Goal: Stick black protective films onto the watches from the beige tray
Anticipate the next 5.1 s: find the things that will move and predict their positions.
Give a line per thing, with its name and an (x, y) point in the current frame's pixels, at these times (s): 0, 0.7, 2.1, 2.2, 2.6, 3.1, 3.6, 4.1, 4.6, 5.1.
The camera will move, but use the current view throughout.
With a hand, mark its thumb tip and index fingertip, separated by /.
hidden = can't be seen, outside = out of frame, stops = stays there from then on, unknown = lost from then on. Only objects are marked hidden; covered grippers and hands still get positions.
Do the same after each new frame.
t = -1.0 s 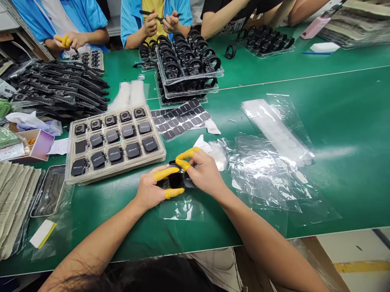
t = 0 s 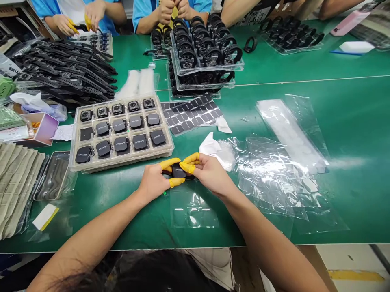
black square smartwatch body: (175, 170) (176, 171) (124, 135) (84, 136) (84, 132) stops
black square smartwatch body: (86, 115) (86, 115) (86, 115) (86, 115) (84, 119) (109, 114) (175, 168) stops
white wiping cloth: (213, 148) (213, 148) (213, 148) (213, 148) (213, 148) (213, 148) (213, 148) (213, 148) (199, 145) (186, 156)
black protective film: (179, 171) (179, 171) (123, 135) (84, 136) (84, 132) stops
left hand: (183, 181)/(180, 161) (180, 180)/(180, 161) (172, 166)/(178, 170) unknown
right hand: (179, 167)/(183, 163) (178, 168)/(183, 165) (118, 134)/(120, 128) (84, 130)/(84, 126) (81, 123)/(89, 118) (104, 118)/(107, 116) (180, 164)/(181, 163) (219, 150)/(218, 149) (197, 150)/(192, 149) (187, 159)/(188, 163)

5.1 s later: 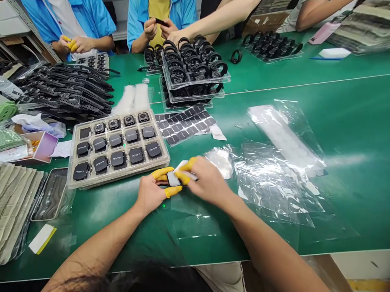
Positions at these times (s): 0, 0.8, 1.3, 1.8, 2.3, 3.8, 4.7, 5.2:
black square smartwatch body: (173, 178) (173, 181) (170, 176) (172, 176) (175, 181) (175, 181) (135, 156) (84, 132)
white wiping cloth: (182, 169) (207, 156) stops
clear plastic backing sheet: (195, 213) (193, 197) (189, 202) (187, 216) stops
black protective film: (188, 178) (187, 175) (187, 172) (241, 160) (179, 182) (175, 181) hidden hidden
left hand: (181, 191)/(174, 171) (180, 190)/(173, 173) (177, 188)/(168, 168) (180, 187)/(171, 167) (180, 193)/(177, 173) (180, 192)/(177, 173) (167, 175)/(173, 181) unknown
right hand: (184, 171)/(185, 175) (200, 172)/(197, 163) (199, 164)/(200, 160) (224, 161)/(226, 159) (180, 180)/(184, 175) (177, 180)/(182, 171) (133, 155)/(135, 148) (96, 129)/(100, 126)

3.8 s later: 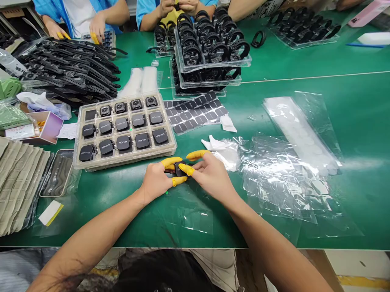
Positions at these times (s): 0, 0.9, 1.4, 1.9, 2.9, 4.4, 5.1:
black square smartwatch body: (180, 169) (141, 139) (89, 114) stops
black square smartwatch body: (105, 110) (105, 110) (107, 107) (109, 104) (178, 170) (173, 166) (176, 166)
white wiping cloth: (218, 148) (218, 148) (218, 148) (218, 148) (218, 148) (176, 164) (178, 160)
left hand: (184, 179)/(182, 161) (172, 162)/(178, 168) unknown
right hand: (182, 167)/(188, 159) (140, 138)/(142, 131) (101, 111)/(105, 109) (108, 107)/(107, 103) (183, 168)/(186, 168) (186, 163)/(186, 165) (187, 160)/(185, 161)

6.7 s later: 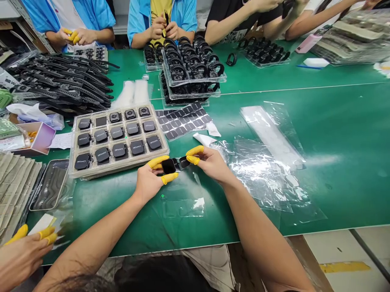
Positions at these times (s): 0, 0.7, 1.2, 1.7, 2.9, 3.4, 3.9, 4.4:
black square smartwatch body: (168, 166) (171, 170) (170, 170) (170, 170) (99, 121) stops
black square smartwatch body: (115, 117) (115, 117) (115, 117) (115, 117) hidden (129, 112) (168, 168) (168, 165)
black protective film: (184, 162) (172, 170) (171, 170) (170, 170) hidden hidden hidden hidden
right hand: (185, 159)/(186, 157) (172, 168)/(176, 165) (171, 168)/(176, 165) (172, 168)/(177, 160) (113, 120)/(115, 118) (127, 117)/(129, 113) (173, 165)/(173, 166) (201, 151)/(204, 150)

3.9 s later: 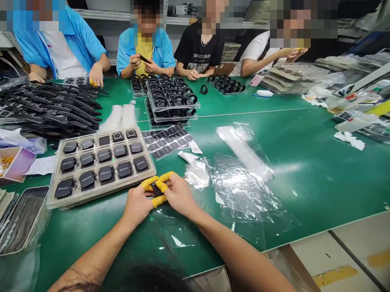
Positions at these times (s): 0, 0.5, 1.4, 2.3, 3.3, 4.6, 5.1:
black square smartwatch body: (157, 189) (157, 186) (156, 192) (161, 192) (159, 192) (102, 143) (102, 143)
white wiping cloth: (189, 158) (189, 158) (156, 185) (177, 163) stops
clear plastic backing sheet: (178, 223) (178, 223) (178, 223) (178, 223) (178, 223) (178, 223) (164, 229)
black protective film: hidden hidden hidden (169, 173) (161, 191) hidden hidden
left hand: (166, 199)/(159, 180) (165, 194)/(155, 178) (165, 197)/(159, 179) (167, 201)/(163, 184) (166, 201)/(162, 183) (164, 193)/(165, 185) (163, 194)/(164, 189)
right hand: (161, 186)/(161, 186) (186, 170)/(190, 169) (163, 185)/(164, 187) (173, 170)/(174, 169) (161, 189)/(164, 185) (109, 139)/(112, 137) (178, 193)/(188, 171)

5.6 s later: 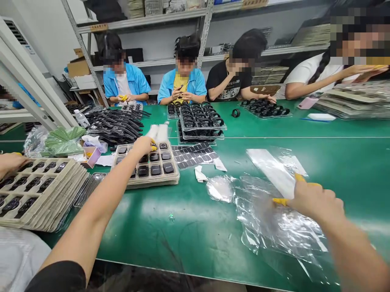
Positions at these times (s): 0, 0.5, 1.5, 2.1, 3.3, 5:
black square smartwatch body: (152, 145) (159, 158) (178, 191) (179, 189) (177, 190) (186, 198)
sheet of black protective films: (195, 154) (195, 154) (195, 154) (195, 154) (195, 154) (230, 139)
right hand: (267, 183)/(284, 177) (187, 176)/(187, 170) (185, 186)/(180, 184) unknown

